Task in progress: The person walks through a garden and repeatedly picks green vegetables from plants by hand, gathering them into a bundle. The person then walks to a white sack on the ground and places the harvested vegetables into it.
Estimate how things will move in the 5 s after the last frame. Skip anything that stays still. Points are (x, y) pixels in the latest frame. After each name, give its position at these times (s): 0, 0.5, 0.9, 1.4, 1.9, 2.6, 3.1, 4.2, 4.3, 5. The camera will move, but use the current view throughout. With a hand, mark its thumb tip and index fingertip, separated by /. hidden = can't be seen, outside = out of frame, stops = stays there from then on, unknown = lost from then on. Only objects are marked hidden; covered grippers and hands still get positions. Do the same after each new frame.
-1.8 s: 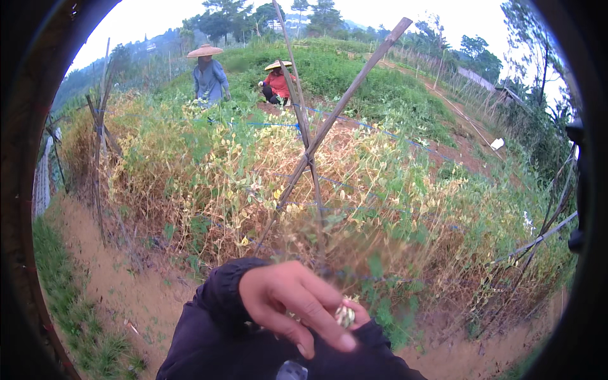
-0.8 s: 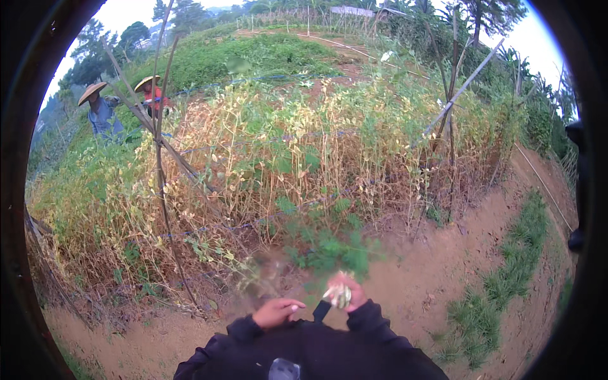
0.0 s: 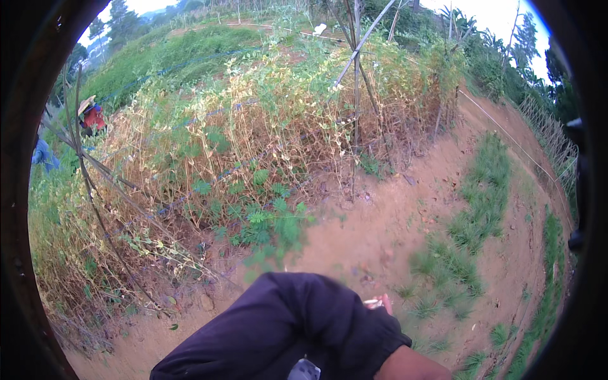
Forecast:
bundle of pale green pea pods: (373, 304) (380, 253) (373, 187) (340, 141) (308, 108) (320, 106) hidden (362, 180) (365, 181) (441, 175)
right hand: (386, 295)/(380, 298) (389, 240)/(385, 243) (380, 175)/(378, 177) (342, 129)/(340, 132) (306, 99)/(306, 103) (314, 100)/(311, 104) (317, 107)/(317, 110) (353, 171)/(351, 173) (357, 172)/(354, 174) (444, 168)/(441, 169)

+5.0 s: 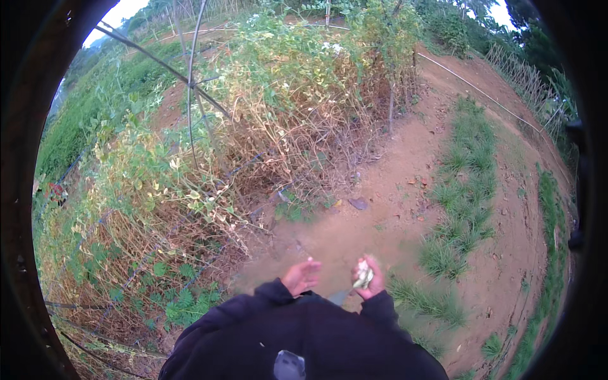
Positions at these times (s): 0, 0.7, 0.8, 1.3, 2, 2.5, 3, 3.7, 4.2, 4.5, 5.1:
bundle of pale green pea pods: (363, 275) (427, 233) (431, 215) (422, 161) (391, 110) (377, 109) (373, 118) hidden hidden hidden (381, 114)
left hand: (311, 260)/(321, 266) (374, 222)/(378, 227) (380, 205)/(384, 210) (360, 181)/(363, 185) (336, 132)/(338, 134) (281, 90)/(279, 87) (272, 86)/(272, 87) (292, 92)/(293, 95) (308, 88)/(307, 92) (305, 84)/(305, 86) (278, 102)/(275, 102)
right hand: (370, 260)/(365, 260) (433, 220)/(432, 219) (437, 203)/(435, 201) (424, 150)/(421, 150) (388, 101)/(387, 102) (374, 100)/(373, 102) (369, 108)/(369, 113) (296, 85)/(301, 87) (307, 79)/(311, 82) (310, 76)/(311, 78) (382, 106)/(380, 107)

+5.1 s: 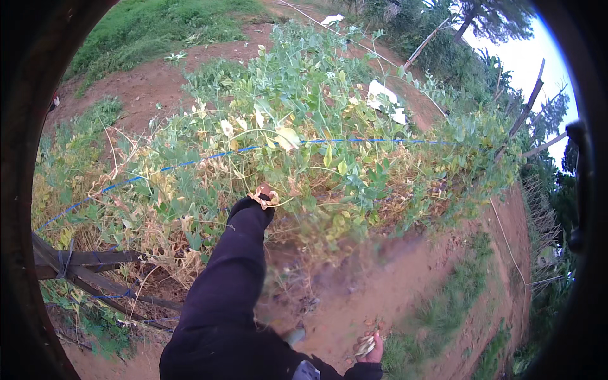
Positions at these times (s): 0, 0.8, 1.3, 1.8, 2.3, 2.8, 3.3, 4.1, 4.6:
bundle of pale green pea pods: (365, 346) (331, 321) (313, 316) (275, 262) (266, 251) (278, 244) (275, 258) (329, 344) (287, 292)
left hand: (270, 192)/(267, 186) (265, 199)/(263, 196) (267, 202)/(268, 198) (261, 218)/(260, 211) (261, 232)/(262, 227) (266, 234)/(267, 226) (272, 224)/(268, 221) (224, 170)/(217, 168) (206, 196)/(203, 186)
right hand: (378, 333)/(372, 335) (336, 310)/(327, 310) (313, 303)/(308, 304) (275, 245)/(271, 250) (263, 232)/(263, 231) (277, 229)/(277, 234) (273, 242)/(271, 244) (332, 332)/(328, 330) (282, 284)/(282, 282)

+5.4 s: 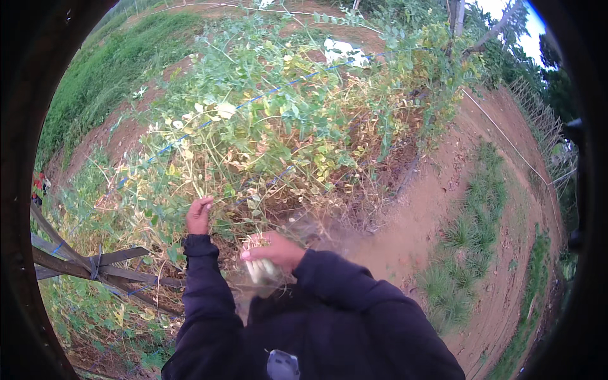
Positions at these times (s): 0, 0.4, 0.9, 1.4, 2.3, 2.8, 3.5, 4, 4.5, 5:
bundle of pale green pea pods: (259, 264) (391, 252) (454, 275) (445, 265) (403, 185) (394, 175) (412, 163) (426, 156) (383, 156) (361, 165)
left hand: (210, 206)/(211, 199) (237, 207)/(230, 195) (368, 211)/(362, 202) (349, 171)/(343, 166) (365, 171)/(364, 171) (384, 169)/(381, 167) (381, 163)/(381, 164) (316, 147)/(309, 143) (341, 154)/(340, 154) (349, 147)/(349, 148)
right hand: (252, 253)/(249, 252) (401, 240)/(397, 235) (464, 267)/(462, 267) (451, 255)/(448, 255) (399, 181)/(395, 182) (386, 164)/(383, 168) (407, 159)/(402, 160) (421, 150)/(417, 151) (379, 154)/(376, 154) (353, 154)/(350, 154)

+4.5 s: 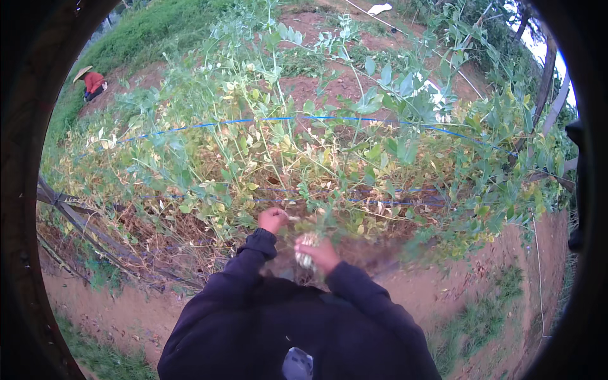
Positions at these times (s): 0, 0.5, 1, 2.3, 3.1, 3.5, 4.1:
bundle of pale green pea pods: (306, 253) (299, 240) (314, 246) (299, 236) (298, 238) (300, 243) (316, 256)
left hand: (284, 215)/(285, 214) (293, 214)/(295, 214) (276, 196)/(274, 191) (285, 211)/(283, 212) (269, 202)/(265, 196) (269, 202)/(269, 202) (272, 198)/(271, 203)
right hand: (299, 248)/(302, 243) (291, 224)/(301, 220) (310, 233)/(303, 231) (295, 222)/(293, 221) (293, 223)/(292, 225) (296, 231)/(295, 229) (316, 237)/(309, 237)

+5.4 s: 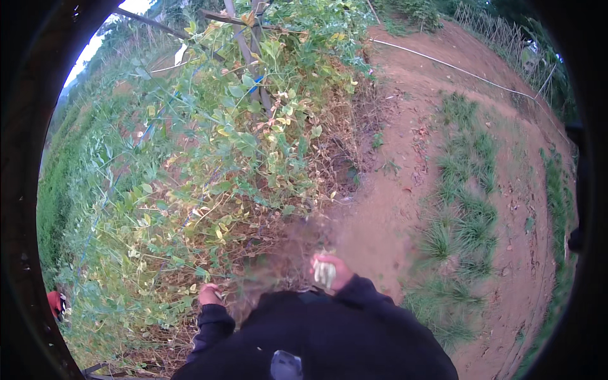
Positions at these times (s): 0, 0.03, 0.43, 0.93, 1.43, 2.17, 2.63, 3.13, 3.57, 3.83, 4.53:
bundle of pale green pea pods: (324, 273) (328, 273) (355, 272) (380, 260) (402, 200) (472, 155) (464, 140) (428, 102) (380, 104) (365, 109) (389, 104)
left hand: (216, 288)/(218, 283) (223, 288)/(227, 284) (344, 261)/(345, 256) (373, 245)/(374, 242) (397, 190)/(398, 181) (496, 93)/(498, 94) (489, 80)/(491, 81) (448, 66)/(451, 66) (396, 100)/(393, 102) (381, 104)/(378, 106) (373, 111)/(370, 114)
right hand: (318, 258)/(313, 259) (324, 257)/(319, 258) (354, 256)/(346, 259) (381, 247)/(374, 248) (402, 190)/(393, 190) (474, 148)/(472, 148) (465, 133)/(463, 133) (424, 97)/(424, 99) (376, 98)/(375, 102) (361, 103)/(364, 108) (384, 100)/(381, 105)

